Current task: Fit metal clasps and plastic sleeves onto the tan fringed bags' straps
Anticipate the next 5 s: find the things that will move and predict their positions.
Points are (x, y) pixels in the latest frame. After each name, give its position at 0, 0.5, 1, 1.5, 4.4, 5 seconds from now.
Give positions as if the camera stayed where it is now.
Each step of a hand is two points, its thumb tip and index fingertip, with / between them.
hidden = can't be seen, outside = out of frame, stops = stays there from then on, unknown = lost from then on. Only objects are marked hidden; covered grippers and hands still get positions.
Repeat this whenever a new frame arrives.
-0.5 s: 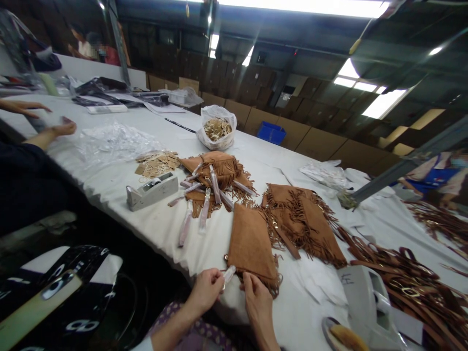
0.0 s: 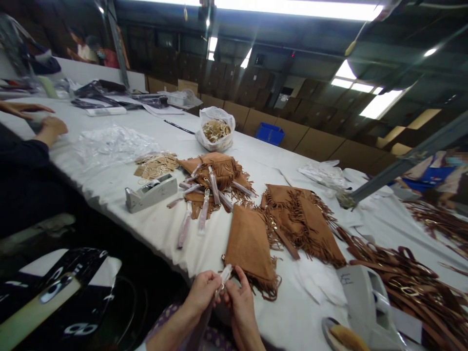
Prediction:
tan fringed suede bag: (250, 248) (253, 249) (258, 255) (252, 255) hidden hidden
plastic-sleeved strap with metal clasp: (222, 282) (224, 296) (246, 291) (234, 322) stops
left hand: (223, 275)/(221, 283) (229, 280)/(222, 283) (239, 272)/(237, 265) (218, 274)/(221, 271) unknown
right hand: (228, 276)/(235, 266) (231, 278)/(233, 263) (240, 288)/(233, 270) unknown

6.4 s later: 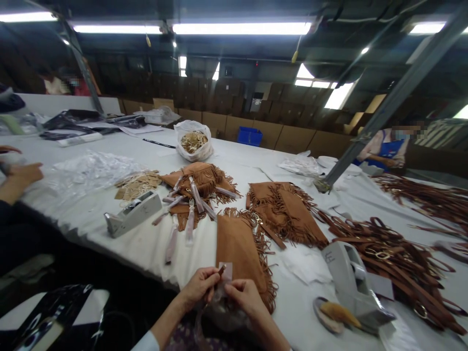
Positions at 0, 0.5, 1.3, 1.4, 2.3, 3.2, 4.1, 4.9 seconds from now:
plastic-sleeved strap with metal clasp: (200, 325) (200, 325) hidden hidden (198, 306) (199, 317) (200, 323) (200, 323)
small translucent white wrapping sheet: (226, 271) (229, 266) (233, 258) (232, 258) (210, 270) (200, 288) (216, 291) (215, 280)
left hand: (221, 273)/(222, 280) (221, 273)/(222, 281) (223, 272)/(226, 280) (223, 272)/(225, 281) (192, 259)/(195, 271) (204, 291)/(201, 298) (218, 288)/(218, 299) (212, 286)/(218, 273)

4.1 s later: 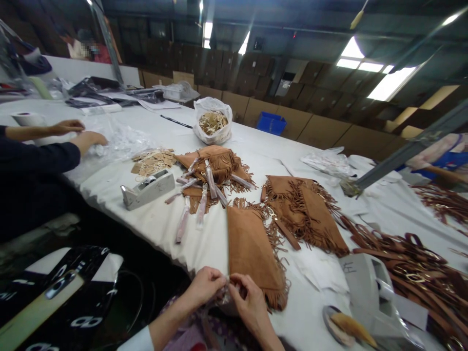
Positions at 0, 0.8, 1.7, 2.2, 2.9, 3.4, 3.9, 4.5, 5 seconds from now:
small translucent white wrapping sheet: (224, 282) (223, 271) (213, 278) (217, 275) (213, 280) (214, 278) (210, 274) stops
left hand: (226, 279)/(226, 289) (220, 276)/(227, 264) (220, 259)/(220, 265) (214, 281)/(213, 283) (218, 275)/(214, 280) (214, 276)/(210, 275) (212, 278)/(212, 265) (210, 279)/(213, 280) (212, 280)/(214, 275)
right hand: (232, 285)/(229, 278) (232, 278)/(228, 263) (225, 282)/(219, 280) (225, 282)/(217, 270) (224, 282)/(219, 281) (222, 277)/(220, 279) (221, 276)/(218, 281) (218, 275)/(216, 276) (220, 279)/(215, 283)

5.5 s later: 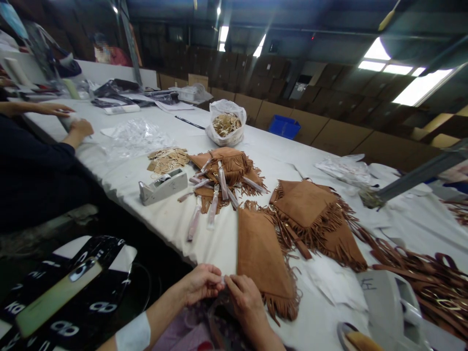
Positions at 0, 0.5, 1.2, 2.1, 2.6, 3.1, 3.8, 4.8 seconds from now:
plastic-sleeved strap with metal clasp: (214, 315) (214, 315) (214, 315) (214, 315) hidden hidden hidden (237, 297)
small translucent white wrapping sheet: (222, 282) (222, 289) (218, 285) (218, 284) (217, 292) (217, 300) (223, 288) (226, 290)
left hand: (223, 277)/(221, 273) (225, 294)/(216, 299) (222, 292)/(212, 297) (216, 289)/(210, 299) (221, 277)/(225, 305) (223, 294)/(221, 296) (225, 288)/(217, 304) (227, 285)/(223, 298)
right hand: (231, 286)/(224, 278) (233, 294)/(226, 288) (225, 290)/(221, 284) (227, 285)/(224, 287) (227, 289)/(224, 289) (227, 291)/(223, 295) (232, 278)/(225, 279) (276, 303)/(289, 294)

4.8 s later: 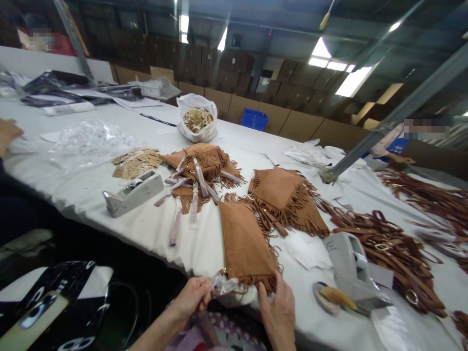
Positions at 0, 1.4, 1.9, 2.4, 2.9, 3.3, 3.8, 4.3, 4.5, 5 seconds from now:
tan fringed suede bag: (246, 244) (250, 249) (251, 252) (250, 251) (249, 248) (254, 249) stops
plastic-sleeved strap with metal clasp: (227, 287) (254, 300) (254, 300) (254, 300) (247, 316) (276, 308) (276, 314) stops
small translucent white wrapping sheet: (216, 284) (243, 309) (244, 314) (245, 307) (236, 305) (248, 310) (245, 325) (241, 320) (246, 316) (245, 313)
left hand: (216, 279)/(214, 292) (243, 314)/(237, 327) (245, 317)/(238, 328) (249, 316)/(242, 318) (241, 308)/(232, 313) (256, 311)/(246, 318) (256, 319)/(244, 327) (249, 312)/(241, 321) (246, 310)/(239, 321) (242, 314)/(238, 327)
right hand: (262, 282)/(272, 270) (239, 311)/(233, 319) (248, 310)/(240, 320) (243, 302)/(238, 311) (248, 326)/(245, 323) (287, 329)/(278, 324) (253, 306)/(246, 310) (253, 305)/(246, 316) (258, 312)/(250, 314) (250, 308)/(241, 311)

